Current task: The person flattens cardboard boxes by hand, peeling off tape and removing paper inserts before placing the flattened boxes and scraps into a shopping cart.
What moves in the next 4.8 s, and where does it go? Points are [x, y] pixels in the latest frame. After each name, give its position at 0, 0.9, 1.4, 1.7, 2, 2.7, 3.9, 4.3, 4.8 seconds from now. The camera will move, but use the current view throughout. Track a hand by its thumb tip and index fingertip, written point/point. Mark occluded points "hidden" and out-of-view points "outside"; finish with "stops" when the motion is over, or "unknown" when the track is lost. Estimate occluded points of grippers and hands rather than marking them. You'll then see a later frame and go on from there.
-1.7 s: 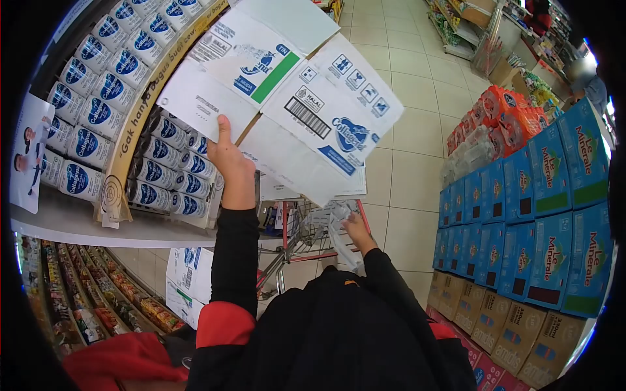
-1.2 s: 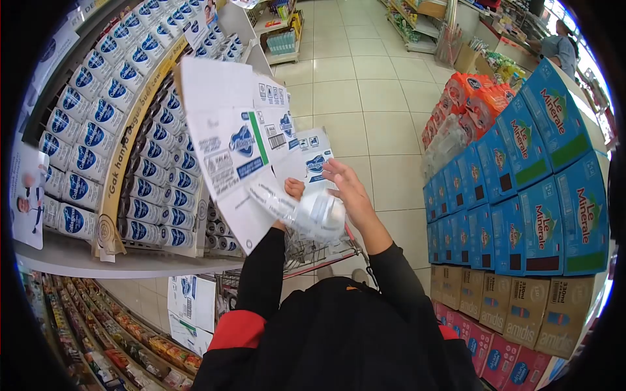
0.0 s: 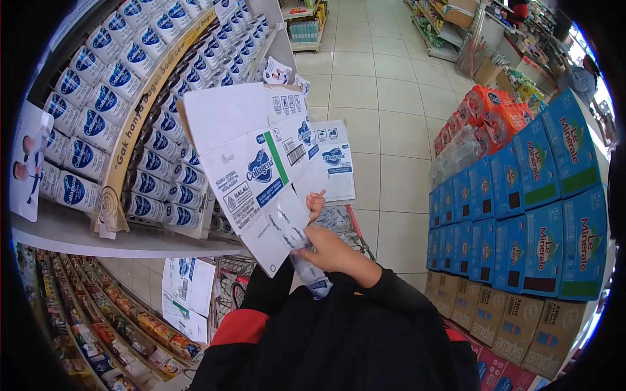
flattened white Collagena box: [260, 168] [277, 202] [306, 157] [291, 160] [292, 161] [293, 167] stops
printed packing tape strip: [309, 269] [456, 124] [464, 232] [467, 239] [457, 235] [338, 213] hidden hidden hidden
left hand: [307, 188]/[322, 189] [279, 199]/[295, 199] [288, 195]/[282, 196] [276, 197]/[268, 199] [277, 196]/[270, 198] [298, 242]/[300, 243] [214, 330]/[214, 327] [208, 307]/[212, 307] [191, 310]/[190, 312]
right hand: [295, 254]/[306, 235] [511, 99]/[503, 109] [498, 214]/[490, 223] [499, 224]/[489, 232] [491, 214]/[481, 225] [341, 211]/[343, 213] [329, 209]/[338, 207] [330, 227]/[335, 218] [337, 237]/[340, 231]

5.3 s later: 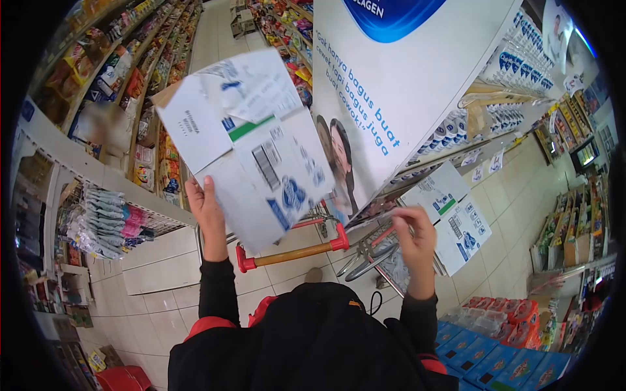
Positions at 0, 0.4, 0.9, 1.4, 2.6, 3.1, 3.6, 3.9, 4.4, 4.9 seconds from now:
flattened white Collagena box: [249, 147] [253, 206] [238, 231] [270, 230] [246, 253] [232, 218] [166, 180] [126, 182] [143, 182] [163, 199]
printed packing tape strip: [256, 93] [277, 156] [321, 185] [367, 218] [383, 189] [422, 249] hidden hidden hidden hidden
short printed packing tape strip: hidden hidden hidden hidden hidden hidden hidden [181, 241] [211, 241] [238, 280]
left hand: [208, 177]/[204, 170] [198, 230]/[194, 220] [179, 249]/[175, 239] [192, 241]/[189, 223] [220, 209]/[225, 201] [176, 179]/[176, 175] [184, 195]/[200, 194] [181, 179]/[191, 183] [216, 167]/[225, 174] [220, 189]/[232, 195]
right hand: [398, 221]/[401, 212] [268, 192]/[280, 167] [352, 149]/[344, 151] [416, 178]/[411, 187] [377, 193]/[388, 180] [420, 247]/[433, 239] [413, 222]/[422, 215] [368, 219]/[372, 211] [255, 269]/[264, 228] [255, 292]/[271, 295]

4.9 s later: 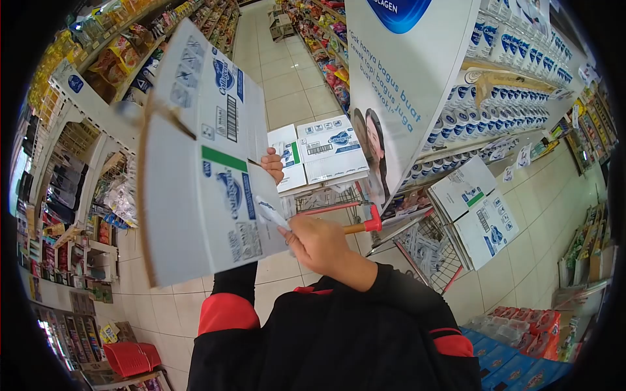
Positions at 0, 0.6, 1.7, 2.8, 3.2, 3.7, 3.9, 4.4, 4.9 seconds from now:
flattened white Collagena box: [210, 161] [205, 195] [424, 199] [477, 208] stops
short printed packing tape strip: [272, 215] [478, 160] hidden hidden hidden hidden hidden hidden hidden
printed packing tape strip: [275, 155] [275, 155] [275, 155] [275, 155] [275, 155] [275, 155] [275, 155] [274, 157] [270, 143]
left hand: [265, 149]/[275, 153] [262, 164]/[268, 168] [470, 265]/[470, 283] [247, 204]/[265, 195] [283, 195]/[291, 193] [309, 182]/[312, 188] [300, 181]/[304, 186] [301, 194]/[291, 183] [290, 173]/[288, 172]
right hand: [286, 228]/[299, 233] [485, 196]/[482, 195] [514, 256]/[521, 233] [492, 252]/[494, 253] [490, 258]/[491, 260] [480, 319]/[483, 321] [473, 334]/[475, 337] [465, 329]/[467, 332] [461, 326]/[466, 328]

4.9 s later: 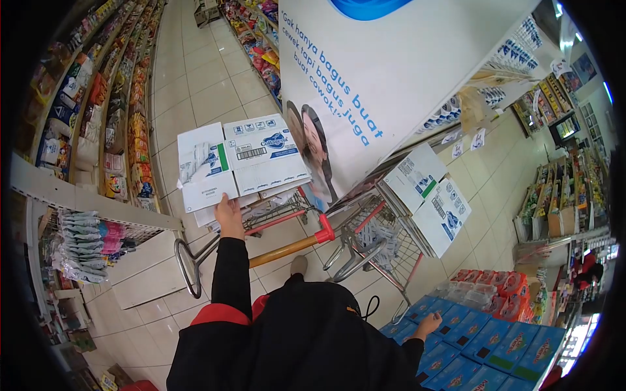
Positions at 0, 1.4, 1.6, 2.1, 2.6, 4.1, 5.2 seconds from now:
flattened white Collagena box: [242, 161] [248, 309] [257, 300] [280, 315] [244, 288] [159, 236] [204, 269]
printed packing tape strip: [196, 163] [345, 211] [327, 246] [240, 253] [475, 197] hidden hidden
left hand: [223, 194]/[221, 193] [167, 343]/[157, 332] [179, 326]/[166, 313] [237, 307]/[227, 298] [200, 295]/[188, 286] [218, 218]/[233, 210] [274, 250]/[287, 256]
right hand: [433, 313]/[437, 313] [354, 236]/[344, 235] [346, 263]/[332, 261] [288, 293]/[281, 280] [477, 201]/[471, 193] [290, 343]/[282, 307] [435, 230]/[434, 224]

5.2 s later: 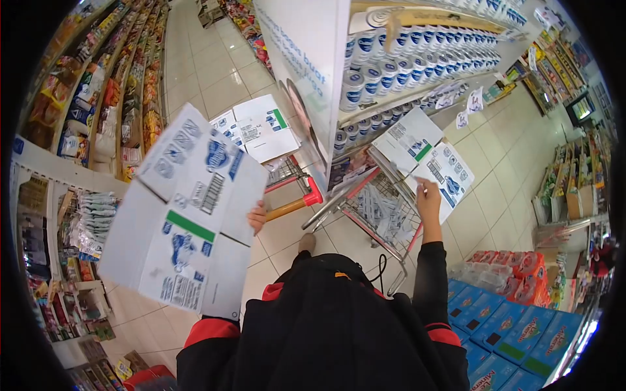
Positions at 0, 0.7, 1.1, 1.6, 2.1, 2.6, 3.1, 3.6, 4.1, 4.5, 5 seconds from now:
flattened white Collagena box: [188, 217] [260, 142] [446, 193] [474, 174] [444, 161] [433, 156] [410, 150] stops
flattened white Collagena box: [254, 132] [254, 132] [254, 132] [254, 132] [254, 132] [254, 132] [254, 132] [254, 132] [214, 136] [196, 133] [206, 102]
left hand: [250, 201]/[259, 204] [331, 205]/[353, 222] [394, 231]/[403, 252] [337, 217]/[349, 211] [232, 194]/[250, 183] [225, 172]/[234, 164] [242, 172]/[246, 174] [234, 173]/[237, 175] [227, 172]/[229, 175] [221, 163]/[219, 163] [195, 156]/[189, 155]
right hand: [420, 187]/[419, 179] [462, 212]/[452, 184] [481, 252]/[476, 241] [475, 230]/[471, 228] [456, 211]/[455, 210] [447, 210]/[446, 215] [406, 243]/[412, 240] [382, 184]/[385, 178] [327, 141]/[326, 138] [268, 139]/[269, 132] [219, 56]/[222, 69]

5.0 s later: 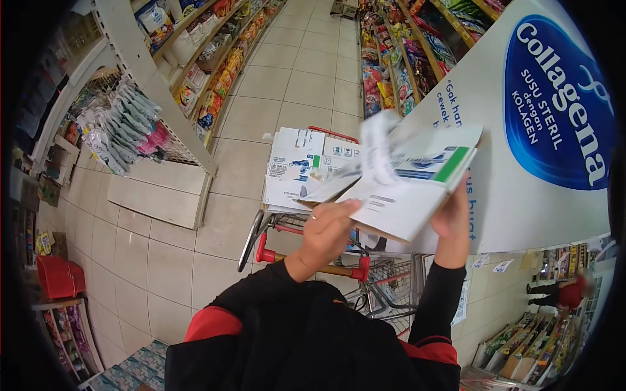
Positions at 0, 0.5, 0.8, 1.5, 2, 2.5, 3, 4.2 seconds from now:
flattened white Collagena box: [401, 181] [368, 175] [351, 184] [324, 202] [311, 210] [344, 187] [354, 191] [335, 207]
crumpled printed packing tape: [379, 147] [394, 181] [370, 190] [366, 201] [441, 171] [421, 197] [389, 191] [465, 299]
left hand: [348, 221]/[347, 218] [344, 242]/[336, 226] [344, 227]/[342, 218] [340, 242]/[340, 232] [319, 256]/[319, 244] [320, 240]/[323, 231] [318, 238]/[323, 225] [306, 233]/[310, 228]
right hand: [461, 173]/[432, 162] [408, 207]/[409, 194] [394, 211]/[392, 202] [367, 215]/[367, 213] [448, 165]/[444, 159] [433, 192]/[430, 186] [379, 192]/[399, 174] [479, 292]/[488, 283]

